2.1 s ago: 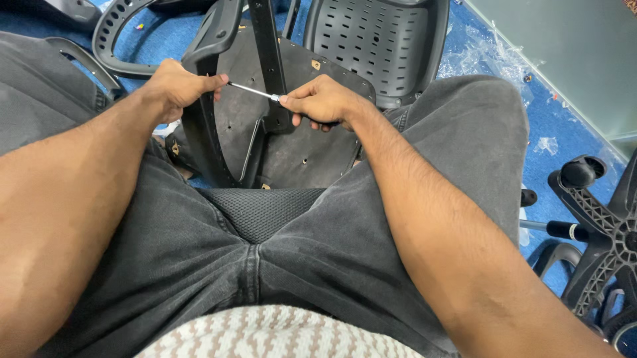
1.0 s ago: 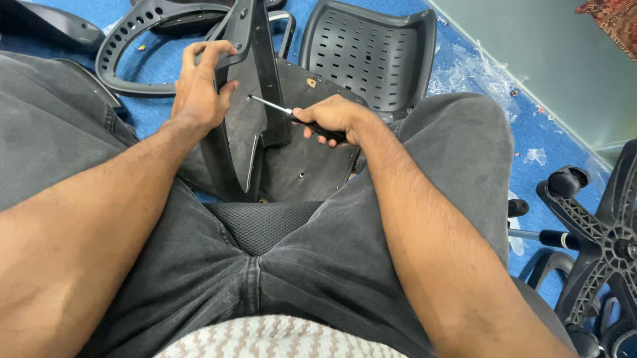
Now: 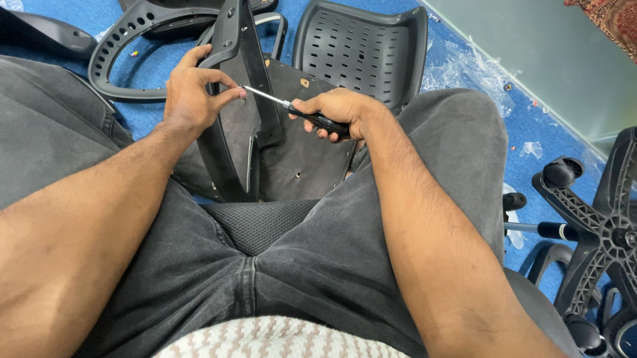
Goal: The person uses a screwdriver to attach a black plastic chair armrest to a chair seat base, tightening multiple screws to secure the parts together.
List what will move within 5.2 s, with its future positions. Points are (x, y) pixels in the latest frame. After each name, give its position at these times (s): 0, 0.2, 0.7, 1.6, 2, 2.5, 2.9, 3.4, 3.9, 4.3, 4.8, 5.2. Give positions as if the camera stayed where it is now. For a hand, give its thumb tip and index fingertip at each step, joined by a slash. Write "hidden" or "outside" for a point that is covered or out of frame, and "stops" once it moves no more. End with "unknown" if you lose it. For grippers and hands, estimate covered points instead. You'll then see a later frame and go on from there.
black-handled screwdriver: (299, 110) (297, 110) (298, 81) (274, 88) (277, 89) (279, 89) (275, 88) (282, 61) (276, 56) (280, 58) (282, 74) (285, 89)
black plastic loop armrest with holes: (231, 97) (232, 97) (232, 97) (234, 97) (243, 97) (225, 95) (221, 92) (255, 94) (256, 93) (255, 93) (254, 93) (254, 102)
small screw: (243, 96) (243, 95) (243, 97) (248, 113) (250, 114) (254, 103) (252, 97) (249, 70) (249, 73) (253, 78) (254, 91) (255, 101)
left hand: (244, 98)/(234, 90) (244, 95)/(235, 89) (242, 97)/(233, 88) (246, 119)/(243, 107) (251, 123)/(257, 99) (217, 100)/(189, 72) (209, 107)/(195, 98) (241, 77)/(238, 58) (246, 80)/(245, 63) (249, 86)/(246, 70) (251, 91)/(243, 81) (254, 98)/(229, 80)
right hand: (294, 104)/(294, 119) (294, 104)/(293, 118) (291, 101)/(295, 105) (250, 111)/(254, 114) (249, 110)/(254, 116) (255, 105)/(261, 111) (251, 102)/(257, 109) (253, 69)/(251, 69) (251, 71)/(250, 73) (254, 77)/(260, 84) (257, 97)/(255, 95) (257, 104)/(254, 102)

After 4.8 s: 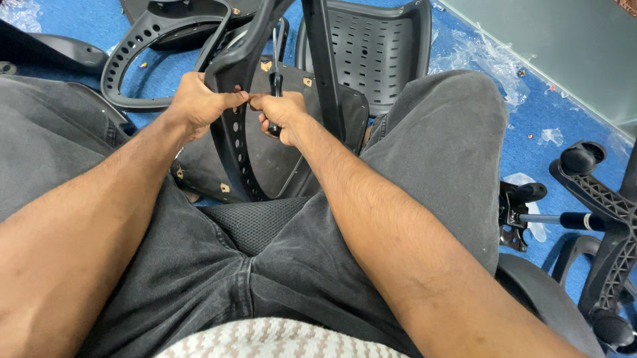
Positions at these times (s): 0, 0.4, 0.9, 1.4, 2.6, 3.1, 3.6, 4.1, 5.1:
black-handled screwdriver: (276, 80) (280, 95) (276, 90) (280, 79) (302, 67) (317, 38) (292, 37) (290, 38) (287, 85)
small screw: (249, 97) (251, 108) (251, 106) (247, 95) (239, 76) (245, 77) (250, 77) (251, 78) (238, 89)
left hand: (245, 98)/(238, 89) (249, 105)/(225, 89) (244, 104)/(228, 86) (242, 93)/(237, 86) (233, 79)/(228, 69) (239, 79)/(232, 70) (245, 80)/(235, 72) (245, 81)/(237, 72) (234, 93)/(226, 87)
right hand: (252, 104)/(250, 102) (253, 111)/(251, 109) (255, 107)/(252, 105) (250, 97)/(252, 93) (306, 64)/(317, 58) (320, 4)/(333, 15) (301, 3)/(311, 7) (296, 6)/(304, 13) (300, 91)/(295, 68)

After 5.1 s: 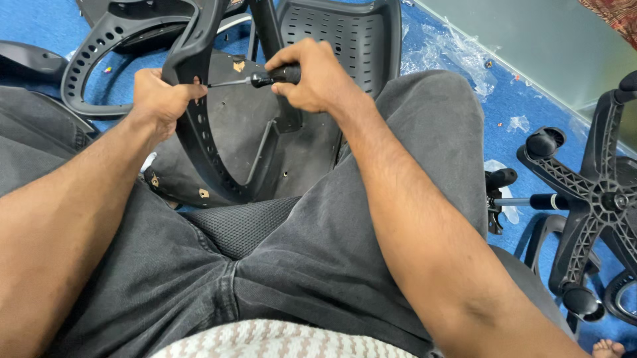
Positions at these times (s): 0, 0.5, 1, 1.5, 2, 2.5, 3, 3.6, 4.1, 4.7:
black-handled screwdriver: (259, 80) (256, 101) (250, 87) (249, 99) (256, 121) (248, 127) (253, 149) (249, 145) stops
black plastic loop armrest with holes: (214, 103) (211, 109) (209, 107) (216, 114) (215, 117) (221, 111) (224, 109) stops
small screw: (209, 86) (203, 98) (201, 91) hidden hidden hidden hidden hidden hidden hidden
left hand: (205, 90)/(197, 83) (198, 101)/(190, 94) (197, 97)/(189, 88) (203, 113)/(198, 102) (209, 116)/(201, 109) (219, 116)/(216, 107) stops
right hand: (273, 85)/(266, 62) (272, 83)/(270, 98) (264, 56)/(270, 83) (256, 88)/(262, 77) (237, 91)/(238, 101) (227, 113)/(226, 107) (226, 108)/(228, 120) (234, 108)/(236, 112) (228, 113)/(231, 118) (224, 111)/(234, 122)

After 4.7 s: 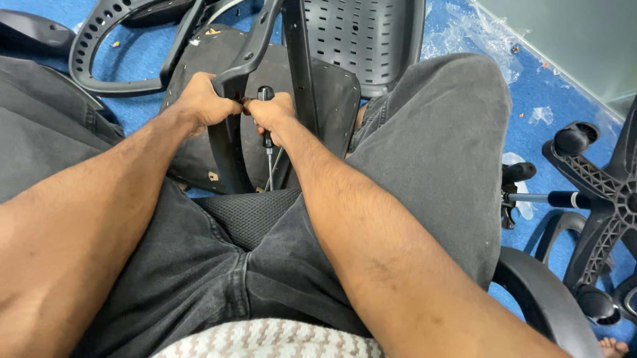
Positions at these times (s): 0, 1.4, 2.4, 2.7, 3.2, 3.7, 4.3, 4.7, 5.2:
black-handled screwdriver: (268, 137) (259, 98) (250, 97) (251, 95) stops
left hand: (242, 110)/(238, 99) (239, 108)/(236, 97) (236, 104)/(230, 99) stops
right hand: (243, 102)/(252, 114) (245, 100)/(254, 104) (243, 97)/(248, 96) (245, 97)/(250, 97) (243, 96)/(250, 98) (243, 95)/(250, 101) (239, 92)/(245, 98) stops

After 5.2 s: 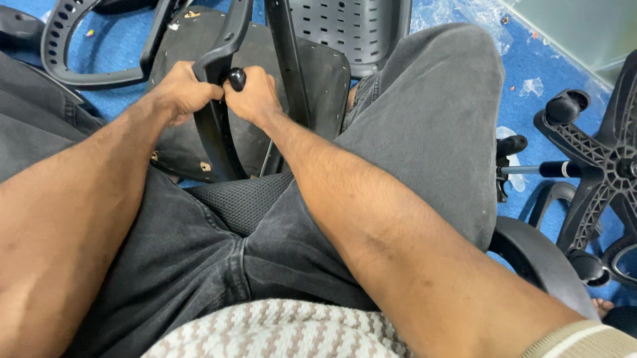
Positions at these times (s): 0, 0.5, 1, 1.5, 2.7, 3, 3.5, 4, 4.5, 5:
black-handled screwdriver: (238, 83) (239, 82) (258, 101) (262, 105) (251, 82) (247, 75) (247, 90) (264, 116) (252, 97) (250, 95)
left hand: (222, 93)/(216, 90) (222, 95)/(218, 90) (222, 97)/(217, 87) (226, 97)/(222, 86) (225, 99)/(221, 89) (223, 98)/(220, 90) (225, 106)/(224, 94) (228, 109)/(224, 92) (231, 101)/(218, 95) (229, 100)/(218, 92)
right hand: (227, 82)/(236, 87) (228, 84)/(238, 89) (226, 86)/(237, 86) (227, 88)/(240, 89) (230, 93)/(234, 89) (234, 90)/(245, 87) (229, 101)/(238, 98) (228, 100)/(239, 100) (232, 101)/(243, 102) (234, 96)/(243, 100)

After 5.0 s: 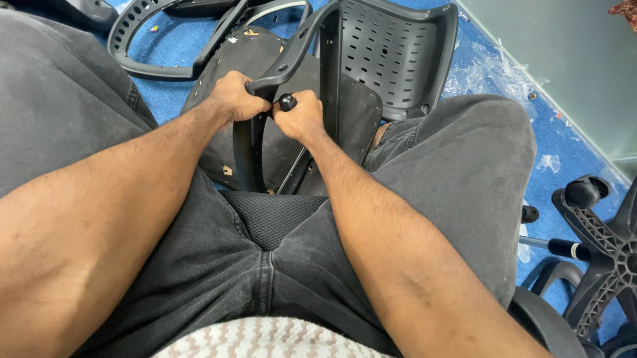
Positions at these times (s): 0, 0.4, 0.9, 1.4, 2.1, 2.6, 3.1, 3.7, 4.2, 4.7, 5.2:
black-handled screwdriver: (290, 107) (292, 99) (312, 50) (296, 32) (294, 101) (290, 137) (291, 139) (296, 126) (298, 132) (295, 130) (287, 115)
black plastic loop armrest with holes: (269, 103) (270, 95) (276, 73) (281, 70) (269, 95) (267, 101) (269, 102) (271, 104) stops
left hand: (269, 109)/(259, 98) (274, 77)/(259, 89) (235, 7)/(251, 28) outside/(262, 11) (279, 86)/(268, 92) (281, 87)/(261, 96) (276, 89)/(262, 94) (273, 97)/(257, 91) (270, 105)/(263, 99) (270, 107)/(260, 102) (269, 108)/(259, 103)
right hand: (275, 106)/(282, 111) (281, 100)/(285, 104) (282, 47)/(284, 46) (278, 32)/(290, 44) (273, 102)/(284, 99) (265, 111)/(270, 119) (267, 112)/(265, 115) (269, 112)/(270, 111) (269, 114)/(272, 118) (266, 116)/(273, 111) (265, 117)/(275, 107)

